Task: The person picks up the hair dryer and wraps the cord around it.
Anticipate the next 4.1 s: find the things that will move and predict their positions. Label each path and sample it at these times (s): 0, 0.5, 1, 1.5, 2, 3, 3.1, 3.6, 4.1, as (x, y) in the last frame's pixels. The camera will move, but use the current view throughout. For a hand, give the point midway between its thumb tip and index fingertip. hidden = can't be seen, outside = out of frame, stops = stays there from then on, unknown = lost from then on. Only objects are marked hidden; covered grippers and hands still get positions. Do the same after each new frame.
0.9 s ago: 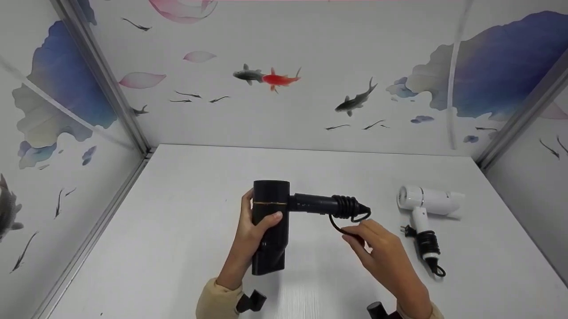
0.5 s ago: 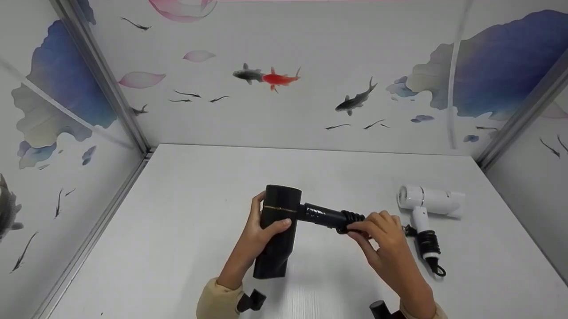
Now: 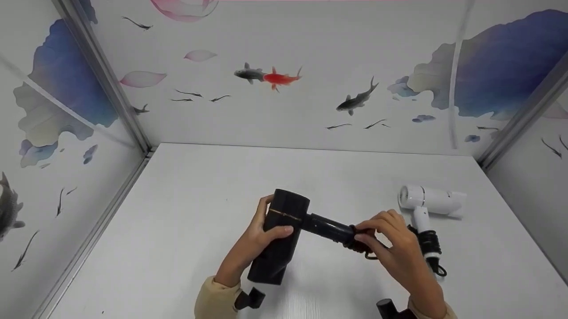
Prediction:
black hair dryer: (296, 222) (296, 229) (296, 228) (295, 226) (297, 230) (327, 191) (342, 183) (376, 188) (386, 198)
left hand: (291, 211) (289, 216) (289, 214) (288, 213) (290, 215) (267, 192) (271, 195) (283, 205) (287, 208)
right hand: (359, 233) (366, 237) (360, 236) (343, 244) (336, 248) (355, 222) (366, 214) (389, 208) (399, 214)

